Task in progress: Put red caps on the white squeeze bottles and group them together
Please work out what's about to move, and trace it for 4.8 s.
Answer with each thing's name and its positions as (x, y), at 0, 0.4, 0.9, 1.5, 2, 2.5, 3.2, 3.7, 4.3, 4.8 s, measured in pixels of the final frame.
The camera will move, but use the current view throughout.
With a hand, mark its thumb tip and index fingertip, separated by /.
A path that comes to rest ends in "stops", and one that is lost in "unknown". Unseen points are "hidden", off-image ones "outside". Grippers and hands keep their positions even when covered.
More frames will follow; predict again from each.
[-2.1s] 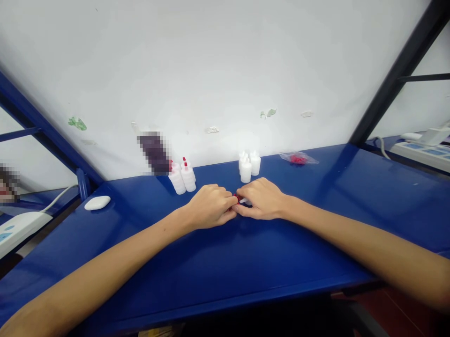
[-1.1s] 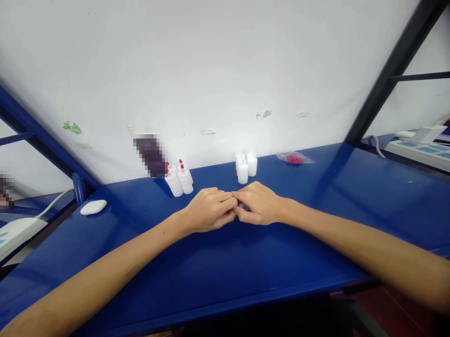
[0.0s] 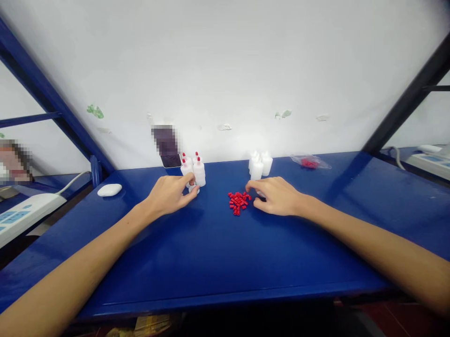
white squeeze bottle: (260, 195) (259, 195) (256, 206) (250, 210) (248, 215) (249, 217) (192, 180) hidden hidden hidden
small red cap: hidden hidden (234, 203) (236, 209) (239, 216) (242, 220) (188, 173) (190, 176) (191, 179) (191, 179)
left hand: (197, 186)/(192, 185) (226, 210)/(219, 219) (238, 204)/(236, 218) (242, 213)/(241, 209) (245, 221)/(243, 221) (244, 224)/(245, 222) (192, 177)/(190, 177) (202, 190)/(204, 188) (227, 216)/(232, 214) (225, 209)/(230, 209)
right hand: (257, 198)/(249, 193) (252, 199)/(253, 199) (242, 206)/(240, 207) (240, 211)/(240, 199) (243, 227)/(229, 204) (240, 224)/(226, 201) (257, 186)/(247, 188) (252, 185)/(248, 183) (252, 196)/(265, 196) (251, 201)/(260, 200)

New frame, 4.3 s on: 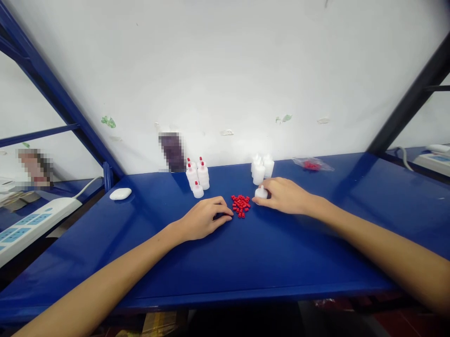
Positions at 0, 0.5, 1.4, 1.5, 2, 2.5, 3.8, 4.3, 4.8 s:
white squeeze bottle: (261, 195) (262, 197) (252, 225) (251, 224) (252, 225) (247, 221) hidden hidden hidden
white squeeze bottle: hidden hidden hidden hidden hidden hidden (268, 161) (261, 168) (259, 174)
small red cap: hidden (232, 208) hidden hidden hidden (240, 216) (196, 178) stops
left hand: (231, 218)/(236, 217) (228, 211)/(234, 212) (245, 233)/(250, 231) (245, 232)/(248, 229) (245, 230)/(249, 229) (236, 216)/(240, 217) unknown
right hand: (254, 199)/(268, 199) (254, 204)/(262, 203) (236, 231)/(251, 231) (235, 230)/(252, 228) (238, 229)/(249, 233) (241, 223)/(238, 214) (266, 163)/(266, 152) (258, 167)/(259, 158) (257, 165)/(255, 167)

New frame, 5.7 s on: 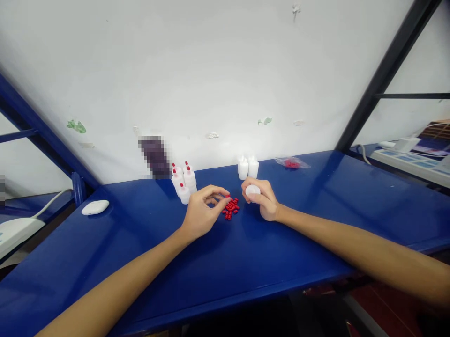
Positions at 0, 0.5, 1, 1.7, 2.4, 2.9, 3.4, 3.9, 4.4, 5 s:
white squeeze bottle: (253, 193) (241, 201) (242, 202) (242, 201) (184, 193) (180, 193) stops
small red cap: (229, 197) (230, 200) (230, 200) (230, 199) hidden hidden (176, 182) stops
left hand: (230, 199)/(229, 196) (233, 203)/(231, 201) (236, 207)/(236, 205) (230, 197)/(230, 197) (183, 180)/(183, 180) (179, 180)/(176, 177) (215, 203)/(220, 199) (220, 203)/(224, 202) (213, 201)/(218, 199) (218, 203)/(220, 204)
right hand: (247, 195)/(247, 198) (233, 205)/(231, 201) (228, 204)/(240, 211) (233, 202)/(242, 211) (243, 185)/(241, 195) (241, 189)/(241, 196) (237, 192)/(238, 196) (239, 186)/(238, 187) (238, 190)/(239, 191) (235, 197)/(237, 196)

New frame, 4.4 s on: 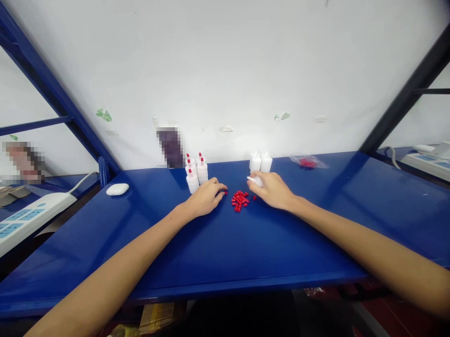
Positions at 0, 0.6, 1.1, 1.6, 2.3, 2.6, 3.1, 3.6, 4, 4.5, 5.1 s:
white squeeze bottle: (257, 183) (252, 191) (250, 195) (250, 195) (251, 199) (181, 171) (184, 169) (187, 169) (187, 169) hidden hidden
small red cap: (226, 192) (229, 195) (238, 195) (238, 194) (241, 198) (178, 157) hidden hidden hidden hidden hidden
left hand: (224, 192)/(229, 191) (228, 195)/(230, 195) (237, 194)/(239, 196) (237, 196)/(240, 196) (237, 202)/(241, 202) (185, 161)/(183, 164) (189, 165)/(186, 166) (190, 166)/(188, 168) (191, 167)/(188, 170) (220, 188)/(218, 191) (238, 201)/(236, 205)
right hand: (250, 183)/(250, 185) (246, 190)/(248, 189) (241, 197)/(249, 195) (238, 193)/(249, 200) (241, 200)/(246, 202) (244, 190)/(251, 194) (252, 187)/(255, 193) (250, 186)/(255, 194) (253, 188)/(254, 193) (255, 203)/(256, 196) (241, 197)/(241, 204)

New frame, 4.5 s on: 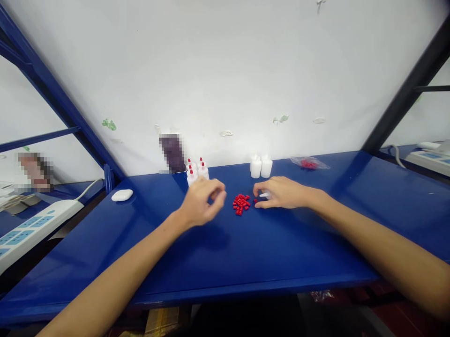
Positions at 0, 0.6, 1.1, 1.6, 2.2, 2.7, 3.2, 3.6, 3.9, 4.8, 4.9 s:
white squeeze bottle: (265, 196) (256, 197) (252, 205) (252, 206) (212, 195) hidden hidden hidden hidden (211, 192) (211, 192)
white squeeze bottle: hidden hidden hidden hidden hidden hidden (262, 188) (257, 200) (253, 204) (253, 207) (248, 204)
left hand: (221, 192)/(219, 195) (240, 204)/(238, 208) (243, 210)/(242, 210) (242, 211)/(243, 209) (210, 189)/(208, 185) (231, 201)/(232, 199) (234, 201)/(239, 192) (236, 202)/(240, 199) (240, 208)/(244, 202) (246, 210)/(246, 207) (238, 203)/(237, 202)
right hand: (256, 206)/(258, 199) (241, 201)/(243, 207) (240, 207)/(251, 210) (242, 210)/(239, 201) (258, 197)/(251, 192) (252, 198)/(250, 197) (248, 194)/(247, 192) (236, 202)/(237, 205) (238, 208)/(237, 193) (245, 212)/(236, 200) (243, 208)/(236, 193)

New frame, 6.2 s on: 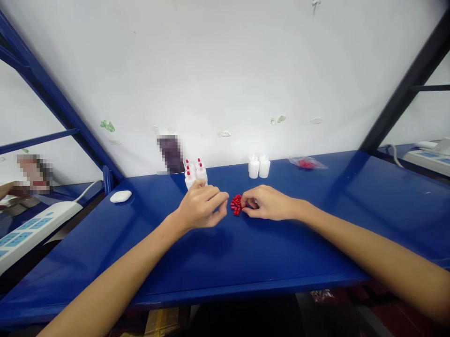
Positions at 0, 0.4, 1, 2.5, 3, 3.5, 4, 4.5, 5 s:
white squeeze bottle: hidden (260, 212) (253, 211) (196, 182) hidden hidden hidden hidden hidden
white squeeze bottle: hidden hidden hidden (268, 175) (271, 150) (265, 158) (265, 164) (269, 179) (262, 184)
left hand: (223, 200)/(227, 199) (239, 207)/(240, 199) (246, 214)/(249, 208) (203, 177)/(205, 171) unknown
right hand: (246, 211)/(245, 212) (238, 202)/(238, 205) (249, 219)/(234, 198) (270, 164)/(263, 155) (273, 137)/(274, 131) (266, 147)/(267, 140) (269, 157)/(267, 149) (266, 167)/(264, 166) (259, 173)/(253, 177)

